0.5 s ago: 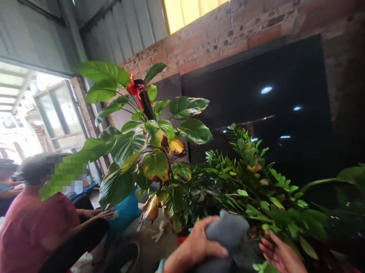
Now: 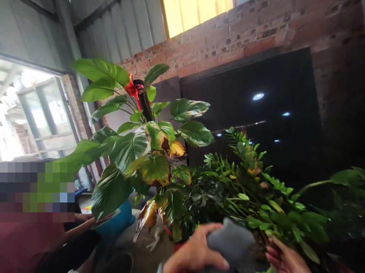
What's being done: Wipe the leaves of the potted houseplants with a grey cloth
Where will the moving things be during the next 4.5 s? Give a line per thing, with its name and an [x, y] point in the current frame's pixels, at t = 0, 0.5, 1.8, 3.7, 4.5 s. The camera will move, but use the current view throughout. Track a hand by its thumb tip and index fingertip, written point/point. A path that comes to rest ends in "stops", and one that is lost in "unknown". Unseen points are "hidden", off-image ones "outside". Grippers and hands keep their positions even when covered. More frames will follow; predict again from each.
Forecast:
grey cloth: [232, 244] [234, 261] [213, 228] [219, 257] [201, 219]
left hand: [225, 269]/[221, 228] outside/[225, 243] [219, 234]/[211, 202] outside/[212, 242] [203, 242]/[197, 207]
right hand: [267, 236]/[271, 240] [265, 244]/[275, 247] [270, 242]/[266, 241] [277, 253]/[272, 251] [275, 252]/[273, 249]

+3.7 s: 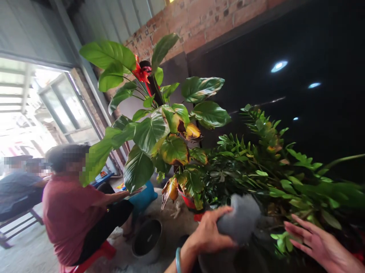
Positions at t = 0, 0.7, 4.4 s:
grey cloth: [240, 219] [221, 190] [215, 218]
left hand: [237, 246]/[232, 208] [225, 207]/[216, 181] [203, 200]/[213, 204]
right hand: [295, 218]/[289, 216] [294, 216]/[291, 214] [218, 217]/[213, 213]

